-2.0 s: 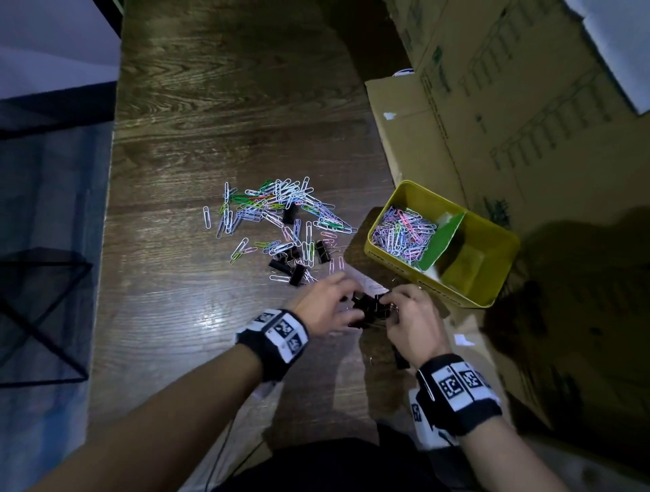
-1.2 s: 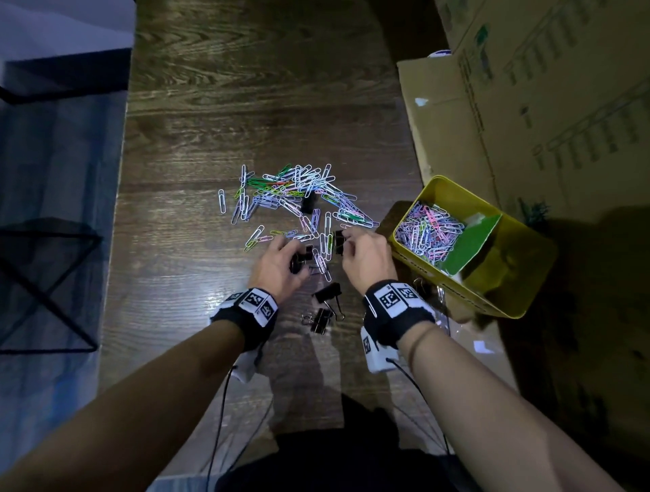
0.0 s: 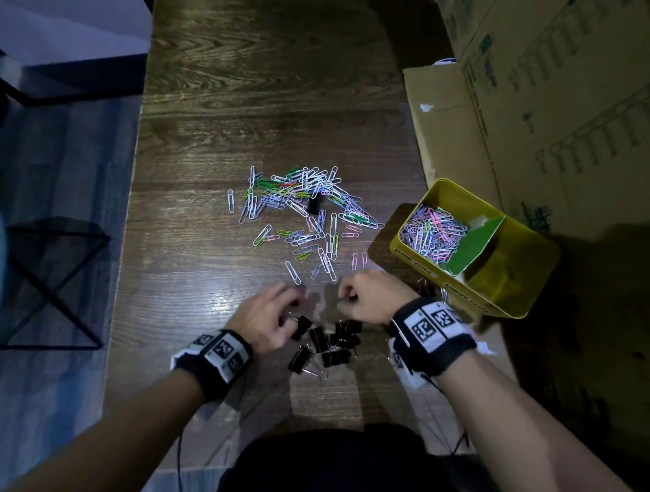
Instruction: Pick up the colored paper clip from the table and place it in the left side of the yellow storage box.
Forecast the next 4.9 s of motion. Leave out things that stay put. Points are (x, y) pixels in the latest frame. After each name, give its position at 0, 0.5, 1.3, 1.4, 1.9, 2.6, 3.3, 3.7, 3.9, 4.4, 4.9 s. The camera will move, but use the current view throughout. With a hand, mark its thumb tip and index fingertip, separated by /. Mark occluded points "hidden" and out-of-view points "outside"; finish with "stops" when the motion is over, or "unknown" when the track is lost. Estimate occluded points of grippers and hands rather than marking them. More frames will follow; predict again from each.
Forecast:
pile of colored paper clips: (305, 206) (305, 206) (305, 206) (305, 206) (300, 207) (317, 208) (324, 234) (307, 238) (318, 238) (314, 238) (304, 246)
black binder clip: (314, 204) (314, 201) (288, 213) (250, 225) (234, 244) (211, 271) stops
left hand: (294, 321)/(305, 300) (312, 211)/(304, 211) (282, 223)/(276, 219) (246, 234)/(242, 228) (228, 228)/(219, 208) (313, 216)/(310, 191) (322, 230)/(328, 207) (313, 196)/(311, 175) (304, 230)/(307, 209) (305, 251)/(296, 223) (275, 240)/(277, 218)
right hand: (339, 307)/(339, 302) (329, 237)/(340, 214) (320, 257)/(341, 210) (322, 265)/(340, 215) (307, 250)/(347, 198) (314, 224)/(327, 190) (313, 260)/(352, 205) (308, 263)/(333, 216) (318, 267)/(342, 215) (327, 250)/(322, 237) (327, 240)/(331, 229)

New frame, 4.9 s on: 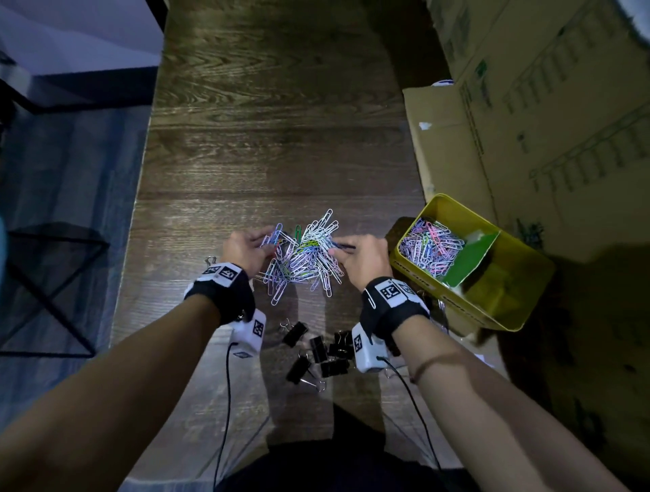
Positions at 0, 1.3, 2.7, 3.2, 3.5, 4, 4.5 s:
pile of colored paper clips: (305, 257) (337, 283) (300, 258) (297, 260) (295, 258) (316, 254) (316, 254)
bunch of colored paper clips: (272, 237) (433, 235) hidden hidden hidden hidden hidden
bunch of colored paper clips: hidden hidden hidden hidden (274, 249) (287, 215) (437, 219)
bunch of colored paper clips: hidden hidden hidden hidden (325, 255) (348, 235) (479, 211)
left hand: (277, 250)/(279, 229) (433, 234)/(446, 224) (302, 285)/(288, 243) (285, 265)/(283, 249) (277, 261)/(274, 246) (282, 222)/(291, 210) (439, 227)/(435, 215)
right hand: (328, 251)/(332, 240) (449, 236)/(452, 226) (305, 291)/(324, 239) (320, 265)/(325, 257) (322, 261)/(325, 249) (343, 241)/(352, 225) (469, 222)/(483, 211)

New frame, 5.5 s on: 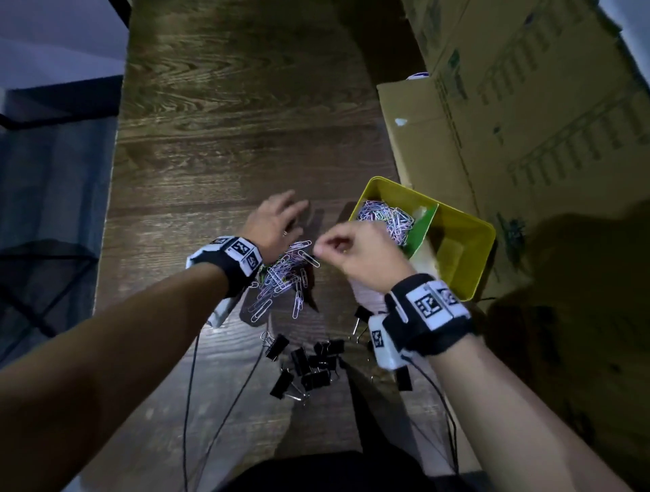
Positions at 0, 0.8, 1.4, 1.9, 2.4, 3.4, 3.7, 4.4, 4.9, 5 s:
pile of colored paper clips: (283, 278) (270, 283) (273, 284) (271, 288) stops
bunch of colored paper clips: hidden hidden hidden (252, 280) (235, 264) (379, 230) hidden hidden hidden hidden
bunch of colored paper clips: hidden hidden hidden (297, 279) (302, 264) (407, 205) (371, 220) hidden hidden hidden
left hand: (300, 227)/(304, 202) (262, 311)/(268, 281) (276, 297)/(276, 270) (255, 287)/(256, 273) (230, 272)/(236, 262) (363, 245)/(387, 245) (297, 227)/(312, 224) (243, 295)/(247, 267) (259, 308)/(268, 278) (259, 307)/(269, 285)
right hand: (318, 247)/(316, 246) (286, 316)/(299, 262) (292, 290)/(293, 280) (291, 286)/(299, 276) (301, 270)/(307, 259) (405, 206)/(413, 197) (376, 231)/(379, 220) (283, 315)/(301, 271) (293, 291)/(285, 283) (292, 288)/(285, 284)

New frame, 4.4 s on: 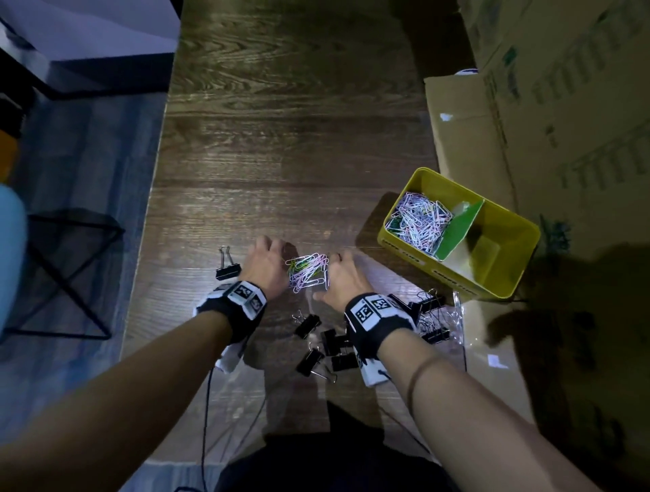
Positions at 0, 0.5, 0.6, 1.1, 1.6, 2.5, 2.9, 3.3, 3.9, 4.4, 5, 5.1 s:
pile of colored paper clips: (308, 271) (307, 271) (307, 272) (307, 274) (307, 276) (307, 276) (307, 276) (307, 273) (313, 278) (309, 278) (284, 261) (278, 255)
few colored paper clips: hidden hidden hidden hidden (296, 230) (422, 222) hidden hidden hidden hidden hidden hidden
few colored paper clips: hidden hidden hidden hidden (346, 248) (425, 203) (413, 209) hidden hidden hidden hidden hidden
left hand: (278, 272)/(284, 247) (293, 287)/(302, 259) (293, 286)/(303, 265) (298, 273)/(298, 266) (288, 244)/(293, 238) (415, 226)/(425, 227) (284, 244)/(293, 242) (306, 293)/(300, 256) (309, 287)/(310, 270) (297, 281)/(304, 268) (290, 268)/(290, 266) (284, 260)/(286, 257)
right hand: (317, 296)/(336, 256) (328, 274)/(320, 265) (328, 271)/(319, 267) (318, 271)/(317, 262) (337, 248)/(342, 233) (432, 207)/(429, 195) (408, 216)/(412, 205) (333, 270)/(322, 261) (330, 279)/(327, 279) (328, 278)/(327, 278) (322, 273)/(320, 268) (321, 268)/(316, 258)

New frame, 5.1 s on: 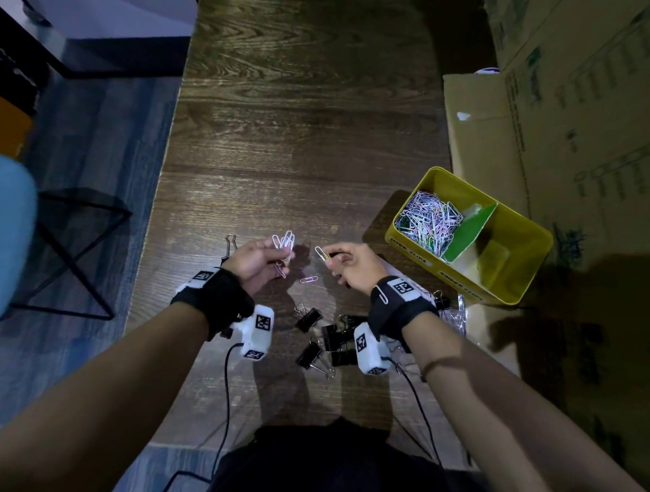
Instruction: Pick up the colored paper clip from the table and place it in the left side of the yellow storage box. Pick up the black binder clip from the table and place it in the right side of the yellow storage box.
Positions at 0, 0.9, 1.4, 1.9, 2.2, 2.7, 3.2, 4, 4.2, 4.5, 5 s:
pile of colored paper clips: (283, 246) (265, 262) (317, 232) (440, 210) (445, 226) hidden hidden hidden hidden hidden hidden
few colored paper clips: (322, 254) (363, 244) (394, 237) hidden hidden hidden hidden hidden hidden hidden hidden
black binder clip: (230, 258) (230, 258) hidden hidden hidden (247, 230) hidden hidden hidden hidden hidden
pile of black binder clips: (335, 343) (335, 343) (335, 343) (335, 343) (335, 343) (335, 343) (349, 334) (385, 315) (390, 317) (385, 315) (394, 320)
left hand: (290, 252)/(292, 249) (274, 247)/(271, 261) (334, 212)/(330, 226) (474, 180)/(457, 199) (440, 191)/(443, 197) (252, 244)/(238, 219) (342, 302)/(339, 276) (374, 359)/(387, 289) (384, 360)/(393, 285) (322, 385)/(352, 311) (373, 356)/(367, 297)
right hand: (327, 263)/(322, 253) (318, 274)/(321, 281) (390, 224)/(384, 240) (455, 202)/(452, 207) (475, 197)/(465, 186) (418, 380)/(423, 300) (356, 371)/(376, 294) (394, 364)/(420, 277) (390, 357)/(418, 276) (405, 374)/(428, 283) (402, 347)/(435, 285)

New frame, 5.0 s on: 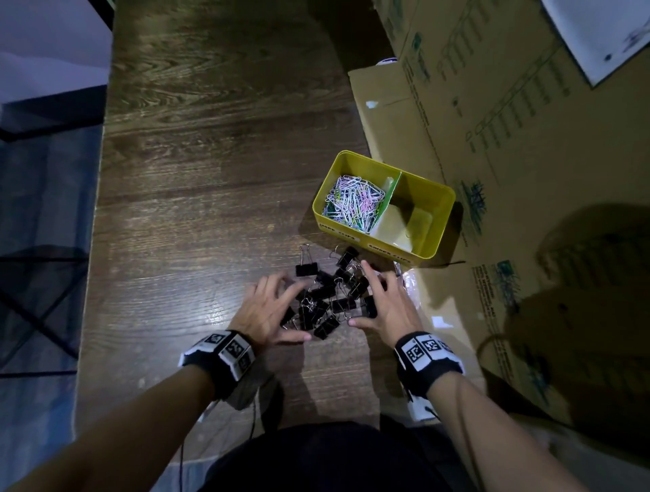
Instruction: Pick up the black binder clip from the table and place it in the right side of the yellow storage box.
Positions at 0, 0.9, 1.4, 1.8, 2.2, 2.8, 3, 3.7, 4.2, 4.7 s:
yellow storage box: (384, 207) (384, 207) (384, 207) (384, 207) (384, 207) (384, 207) (384, 207) (382, 205) (334, 206) (334, 206)
pile of black binder clips: (330, 296) (320, 297) (314, 297) (319, 296) (328, 298) (328, 298) (328, 298) (328, 298) (328, 298) (319, 296)
handful of black binder clips: hidden hidden hidden (295, 294) (267, 279) (296, 256) (308, 238) (334, 233) (351, 229) (351, 229)
black binder clip: hidden hidden hidden hidden (343, 323) (363, 315) (412, 296) (445, 196) (376, 219) (376, 219)
left hand: (316, 334)/(307, 282) (282, 288)/(280, 286) (305, 286)/(293, 282) (299, 299)/(294, 279) (280, 284)/(274, 266) (313, 236)/(318, 235) (323, 214)/(330, 219) (418, 231)/(410, 232) (361, 247)/(358, 244) (305, 278)/(317, 257)
right hand: (349, 322)/(367, 258) (359, 312)/(362, 275) (333, 296)/(361, 302) (340, 305)/(353, 294) (354, 309)/(357, 319) (363, 303)/(371, 318) (410, 277)/(407, 281) (452, 180)/(444, 177) (373, 199)/(371, 190) (349, 299)/(348, 269)

